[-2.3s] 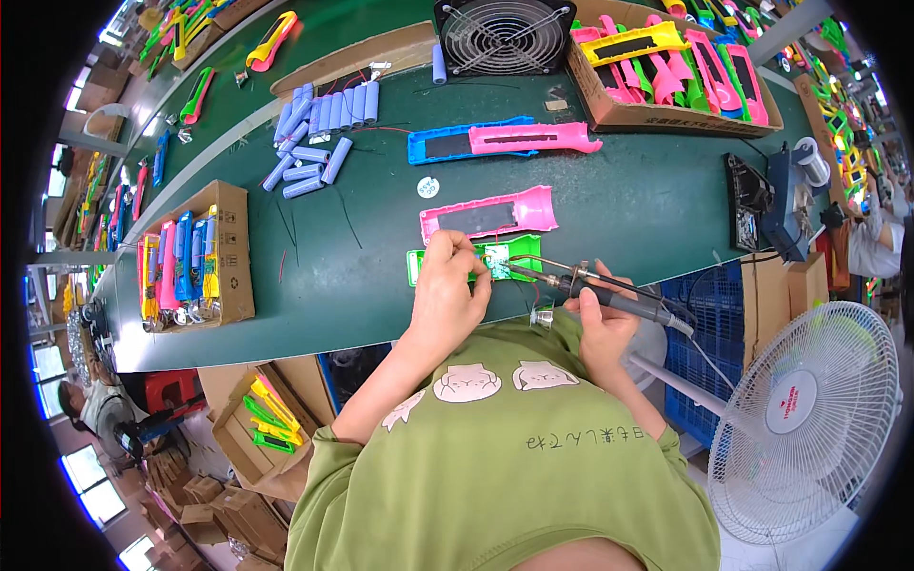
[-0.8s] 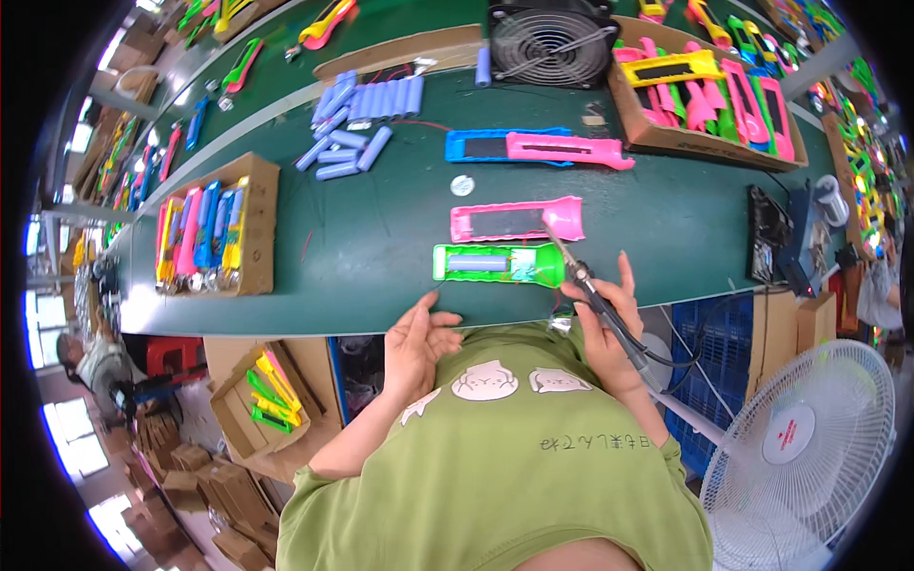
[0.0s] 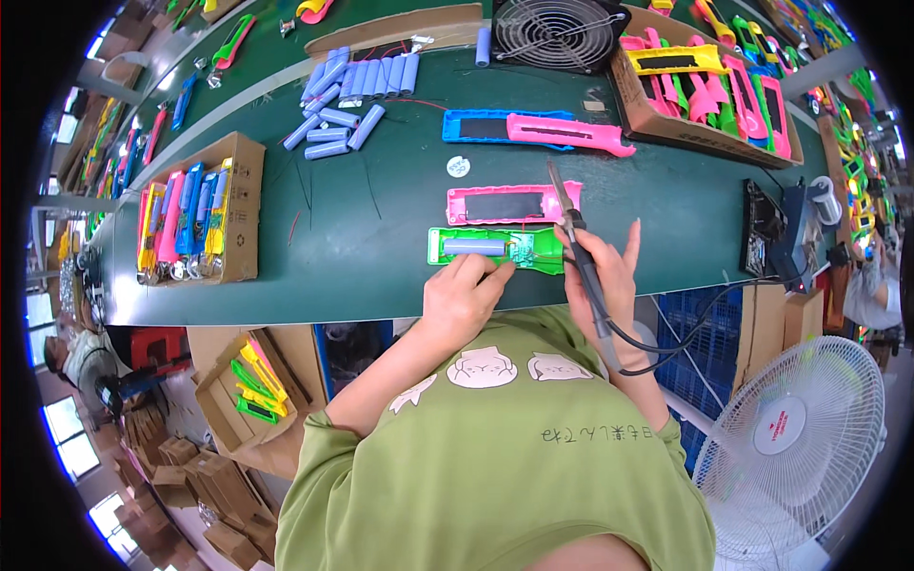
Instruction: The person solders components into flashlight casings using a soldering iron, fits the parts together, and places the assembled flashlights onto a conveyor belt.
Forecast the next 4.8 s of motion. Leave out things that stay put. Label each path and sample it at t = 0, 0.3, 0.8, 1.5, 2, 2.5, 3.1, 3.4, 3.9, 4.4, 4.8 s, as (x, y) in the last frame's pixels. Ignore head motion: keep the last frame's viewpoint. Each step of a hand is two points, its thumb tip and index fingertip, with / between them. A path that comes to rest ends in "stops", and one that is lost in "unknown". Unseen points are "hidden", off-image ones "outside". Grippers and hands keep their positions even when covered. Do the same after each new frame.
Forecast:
soldering iron: (586, 268) (627, 314) (615, 308) (629, 295) (678, 290) (702, 260) (704, 263) (712, 251) (709, 244) (721, 250) (697, 251)
left hand: (497, 281)/(509, 266) (496, 291)/(512, 267) (490, 287)/(512, 267) (495, 280)/(512, 264) (463, 325)/(500, 340) (408, 557)/outside (349, 378)/(325, 369) (357, 373)/(331, 362) (358, 381)/(323, 368) (343, 378)/(318, 371) (351, 422)/(328, 419)
right hand: (571, 264)/(578, 235) (594, 305)/(606, 295) (593, 303)/(607, 289) (610, 295)/(622, 280) (664, 283)/(681, 270) (697, 260)/(706, 254) (696, 257)/(708, 246) (702, 254)/(711, 243) (700, 251)/(706, 239) (703, 236)/(701, 221) (688, 247)/(698, 233)

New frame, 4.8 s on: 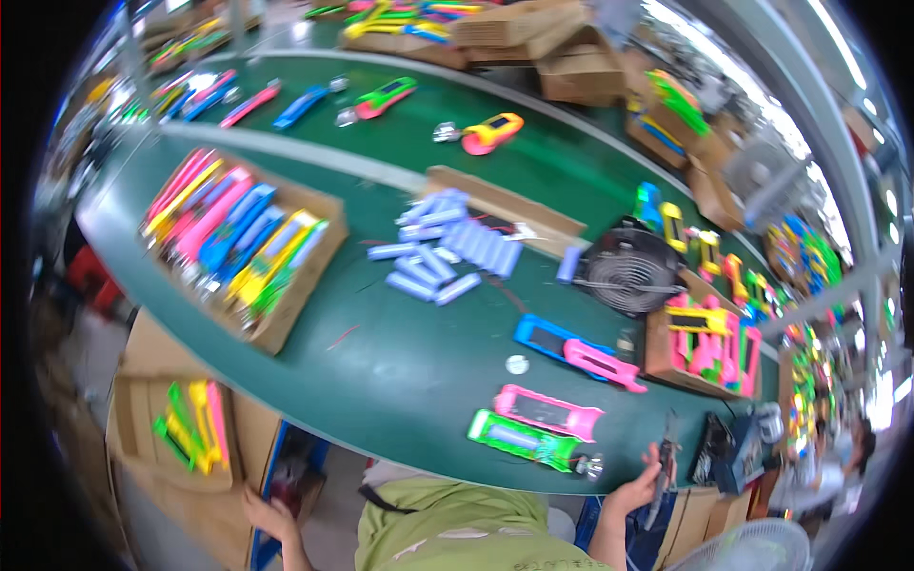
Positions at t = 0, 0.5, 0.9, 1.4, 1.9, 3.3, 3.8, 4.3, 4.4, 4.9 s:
soldering iron: (664, 468) (670, 469) (672, 464) (671, 462) (672, 461) (653, 483) (670, 485) (662, 490) (667, 492) (722, 445)
green flashlight casing with battery: (523, 440) (523, 440) (523, 440) (523, 440) (523, 440) (549, 444) (618, 393) (607, 167) (600, 180) (615, 196)
pink casing with solar panel: (547, 413) (547, 413) (547, 413) (547, 413) (547, 413) (554, 419) (617, 355) (594, 150) (592, 166) (616, 180)
yellow flashlight casing with battery: (271, 257) (271, 257) (271, 257) (271, 257) (271, 257) (271, 257) (271, 257) (271, 257) (271, 257) (289, 240)
left hand: (269, 500)/(246, 483) (275, 498)/(248, 475) (281, 496)/(253, 476) (281, 494)/(254, 477) (282, 493)/(253, 477) (492, 418)/(512, 404) (555, 387)/(549, 330) (583, 180)/(571, 154) (578, 194)/(567, 163) (522, 238)/(528, 226)
right hand: (659, 465)/(668, 455) (662, 470)/(671, 460) (663, 464)/(674, 454) (665, 463)/(667, 452) (663, 462)/(672, 453) (652, 474)/(662, 465) (667, 479)/(677, 472) (659, 486)/(670, 481) (662, 490)/(673, 486) (719, 432)/(733, 422)

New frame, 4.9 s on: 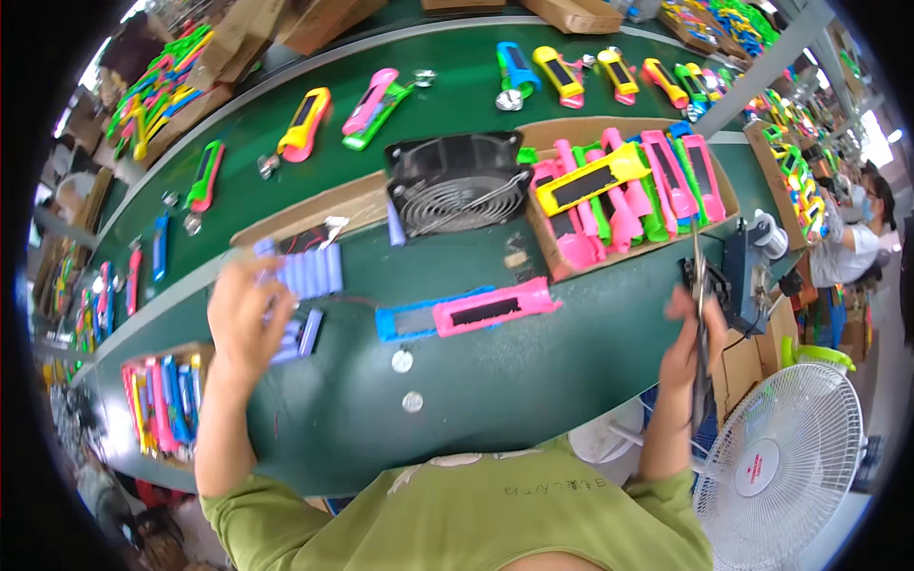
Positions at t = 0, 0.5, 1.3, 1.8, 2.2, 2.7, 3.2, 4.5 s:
soldering iron: (700, 328) (699, 199) (584, 387) (588, 392) (585, 395) (644, 389) (639, 400) (555, 420)
pink casing with solar panel: (494, 308) (494, 308) (494, 308) (494, 308) (494, 308) (494, 308) (482, 358) (479, 408)
yellow casing with solar panel: (590, 180) (626, 185) (529, 358) (516, 366) (526, 368) (580, 354) (589, 353) (589, 352)
yellow flashlight casing with battery: (205, 382) (205, 370) (188, 387) (442, 443) (473, 440) (459, 448) stops
left hand: (294, 291)/(280, 289) (220, 394)/(217, 401) (176, 377)/(155, 343) (409, 443)/(396, 422) (478, 441)/(483, 432) (459, 385)/(462, 376) (426, 388)/(424, 382) (427, 408)/(427, 405)
right hand: (689, 311)/(703, 294) (674, 190)/(671, 159) (574, 385)/(575, 373) (572, 388)/(583, 374) (571, 394)/(580, 381) (621, 375)/(638, 362) (618, 387)/(636, 383) (530, 424)/(538, 403)

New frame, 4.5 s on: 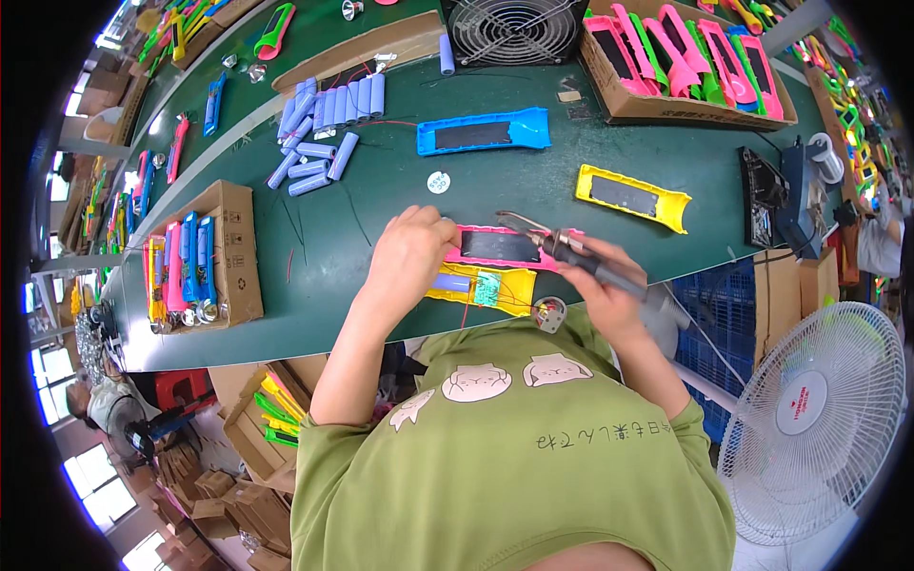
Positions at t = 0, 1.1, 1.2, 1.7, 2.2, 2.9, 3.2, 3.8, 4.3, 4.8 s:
soldering iron: (593, 266) (626, 254) (626, 255) (616, 256) (627, 257) (584, 259) (617, 261) (616, 239) (606, 241) (605, 263)
pink casing with solar panel: (507, 247) (535, 240) (541, 238) (543, 234) (565, 237) (493, 240) (481, 236) stops
left hand: (449, 245)/(450, 242) (454, 244)/(453, 243) (458, 240)/(457, 238) (472, 233)/(470, 226) (520, 270)/(520, 263) (505, 272)/(514, 261) (487, 243)/(490, 240) (483, 242)/(485, 239) stops
right hand: (564, 268)/(574, 242) (587, 250)/(591, 232) (598, 252)/(603, 235) (588, 267)/(603, 226) (592, 265)/(610, 228) (548, 269)/(566, 231) (584, 262)/(597, 242) (592, 241)/(593, 228) (575, 243)/(577, 230) (582, 270)/(593, 247)

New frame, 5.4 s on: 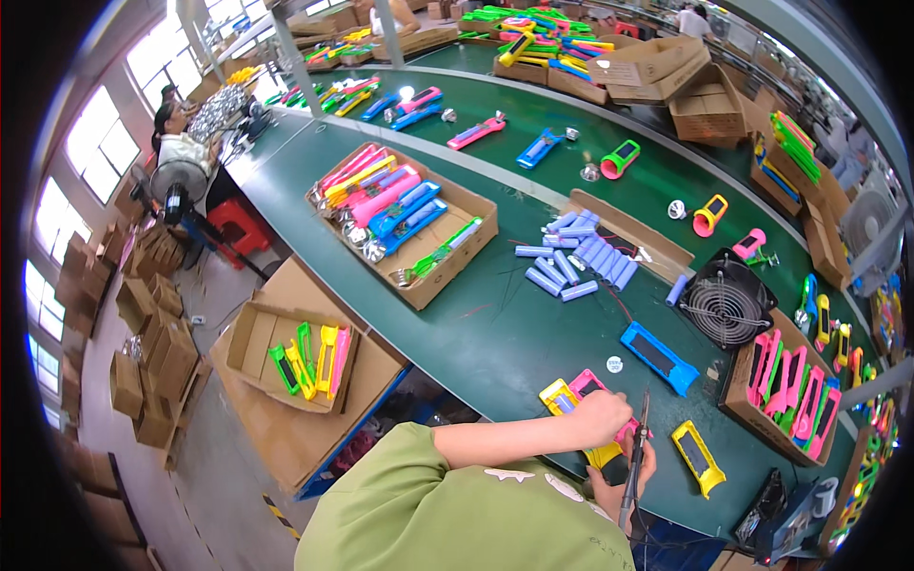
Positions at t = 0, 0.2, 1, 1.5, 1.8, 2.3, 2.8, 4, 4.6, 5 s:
soldering iron: (636, 464) (638, 461) (643, 463) (643, 466) (642, 467) (658, 455) (660, 460) (641, 505) (637, 503) (647, 500)
yellow flashlight casing with battery: (578, 421) (578, 421) (578, 421) (578, 421) (578, 421) (592, 422) (599, 424) (593, 421) stops
left hand: (609, 428)/(612, 420) (612, 429)/(613, 420) (614, 429)/(617, 421) (616, 428)/(617, 422) (612, 432)/(620, 425) (597, 448)/(604, 442) (606, 443)/(618, 436) (588, 433)/(590, 430) stops

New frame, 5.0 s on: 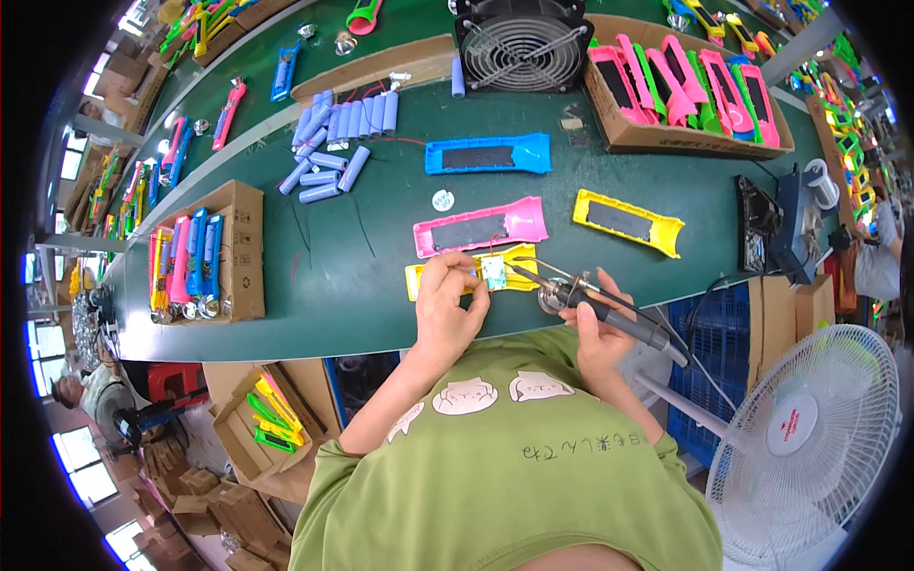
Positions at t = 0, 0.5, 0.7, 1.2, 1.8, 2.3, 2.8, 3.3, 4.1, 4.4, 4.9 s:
soldering iron: (606, 311) (614, 325) (610, 316) (619, 329) (615, 320) (604, 326) (599, 323) (597, 323) (618, 323) (647, 313) (685, 282)
pink casing with solar panel: (480, 228) (480, 228) (480, 228) (480, 228) (480, 228) (480, 228) (480, 228) (480, 228) (480, 228) (480, 228) (474, 251)
left hand: (478, 285)/(474, 285) (466, 316)/(469, 303) (411, 321)/(421, 304) (488, 302)/(491, 291) (481, 301)/(493, 290) (480, 304)/(492, 291) (480, 302)/(492, 291) (479, 303)/(492, 292) (480, 305)/(492, 294) (459, 279)/(464, 260) (429, 283)/(423, 263)
right hand: (577, 311)/(592, 289) (583, 313)/(596, 300) (578, 305)/(590, 294) (578, 317)/(587, 304) (588, 319)/(604, 299) (574, 324)/(589, 306) (567, 323)/(581, 303) (569, 321)/(582, 303) (588, 320)/(599, 301) (630, 309)/(645, 290) (659, 270)/(686, 251)

